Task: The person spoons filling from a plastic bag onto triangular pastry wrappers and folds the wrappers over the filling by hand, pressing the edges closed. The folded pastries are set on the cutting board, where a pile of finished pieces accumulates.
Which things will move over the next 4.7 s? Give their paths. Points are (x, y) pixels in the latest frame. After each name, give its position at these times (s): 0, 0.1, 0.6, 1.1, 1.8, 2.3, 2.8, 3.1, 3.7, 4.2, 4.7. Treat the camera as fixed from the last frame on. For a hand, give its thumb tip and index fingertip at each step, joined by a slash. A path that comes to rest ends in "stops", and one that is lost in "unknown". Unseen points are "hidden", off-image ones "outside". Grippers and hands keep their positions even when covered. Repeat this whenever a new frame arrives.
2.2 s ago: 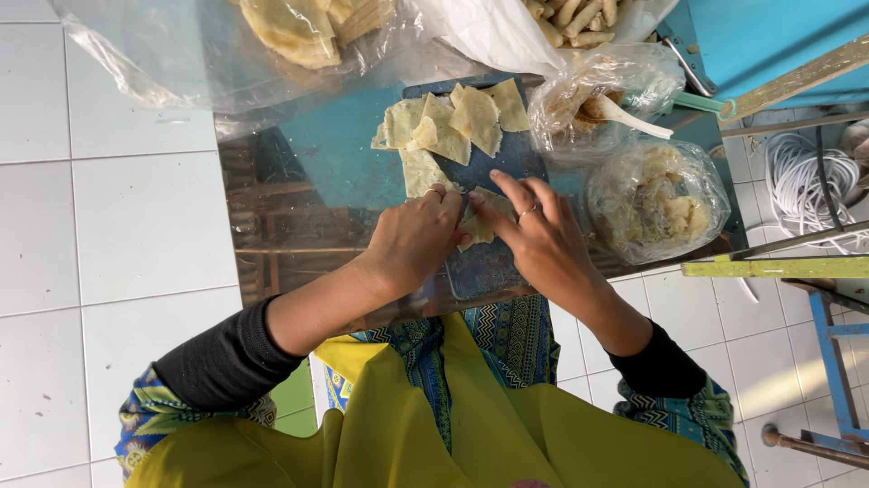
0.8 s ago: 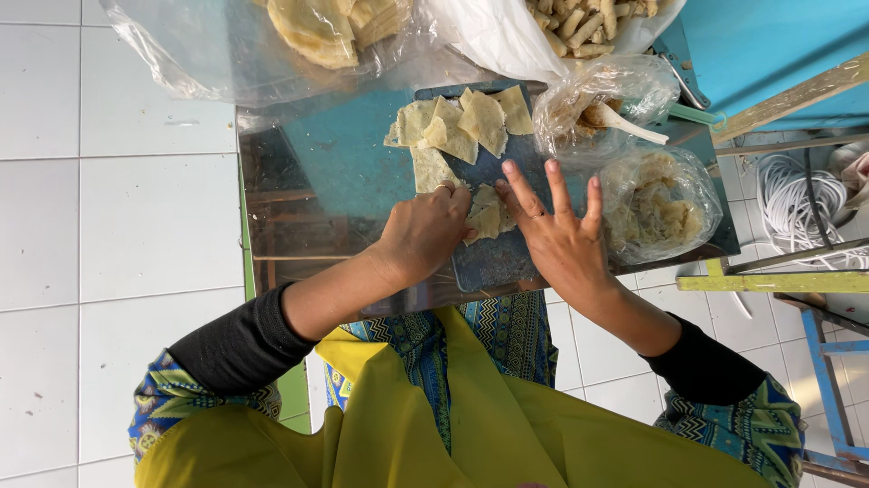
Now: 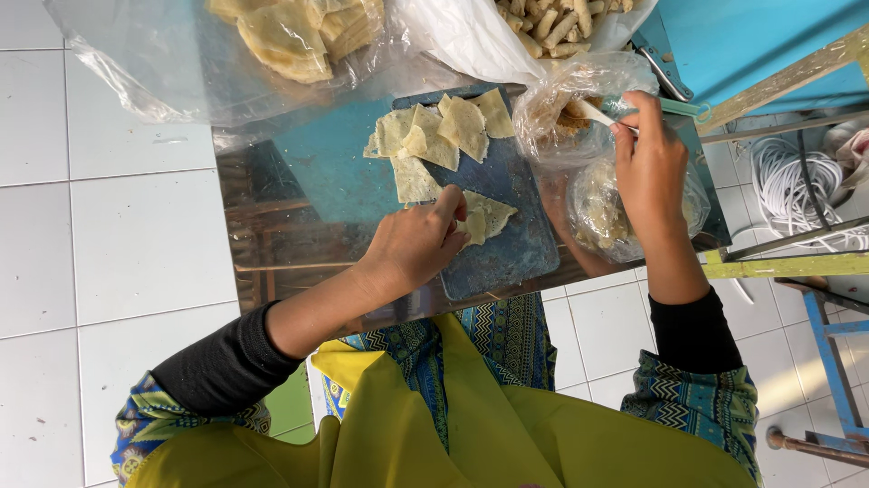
white plastic spoon: (599, 117) (594, 119) (608, 123) (535, 203) (506, 217) (608, 125) (597, 124) stops
left hand: (463, 233)/(454, 213) (462, 233)/(453, 209) (456, 231)/(450, 208) (454, 234)/(451, 207) (453, 237)/(452, 208) (449, 231)/(453, 206) (473, 265)/(471, 210) (458, 264)/(461, 233) (462, 234)/(454, 223) (462, 228)/(456, 218) (464, 230)/(458, 227)
right hand: (614, 127)/(629, 97) (609, 127)/(625, 98) (637, 133)/(669, 113) (577, 209)/(599, 177) (559, 233)/(574, 215) (623, 140)/(666, 109) (505, 226)/(516, 180) (492, 235)/(511, 186) (481, 236)/(481, 196) (477, 225)/(481, 180) (488, 225)/(483, 186)

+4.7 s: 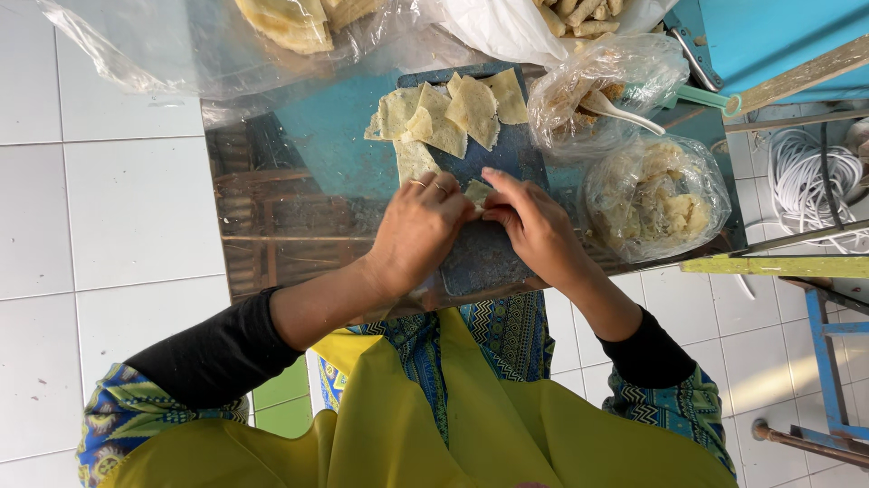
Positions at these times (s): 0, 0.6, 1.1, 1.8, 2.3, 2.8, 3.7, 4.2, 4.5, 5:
triangular pastry wrapper: (477, 198) (476, 196) (480, 189) (484, 170) hidden hidden hidden hidden hidden hidden
triangular pastry wrapper: (474, 111) (474, 111) (474, 111) (474, 111) (474, 111) (493, 107) (487, 210) (494, 215) stops
left hand: (468, 216)/(461, 213) (468, 216)/(459, 203) (468, 180)/(454, 176) (475, 152)/(456, 136) (437, 117)/(427, 96) (453, 133)/(443, 108) (480, 220)/(478, 171) (479, 215)/(481, 179) (482, 210)/(487, 180) (479, 210)/(487, 187)
right hand: (493, 212)/(491, 171) (490, 207)/(485, 159) (492, 185)/(483, 151) (501, 178)/(503, 131) outside (508, 96)/(532, 31) (505, 204)/(520, 156) (502, 191)/(516, 140) (501, 196)/(518, 139) (507, 183)/(526, 147)

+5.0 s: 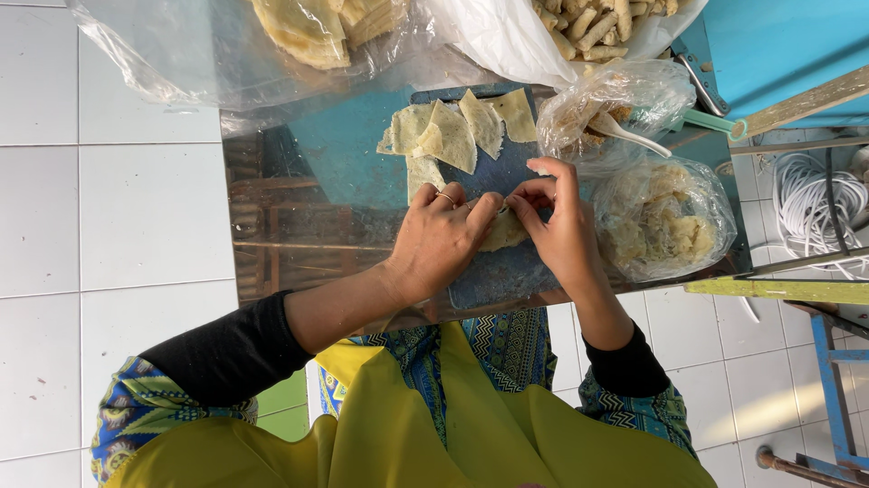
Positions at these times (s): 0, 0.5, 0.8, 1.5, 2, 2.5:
left hand: (485, 224)/(494, 202) (474, 237)/(500, 214) (480, 239)/(502, 216) (476, 227)/(461, 193) (475, 232)/(464, 198) (474, 230)/(462, 201)
right hand: (514, 199)/(534, 164) (560, 181)/(597, 149) (723, 129)/(804, 88) (544, 227)/(501, 202) (542, 228)/(499, 192) (544, 234)/(495, 206)

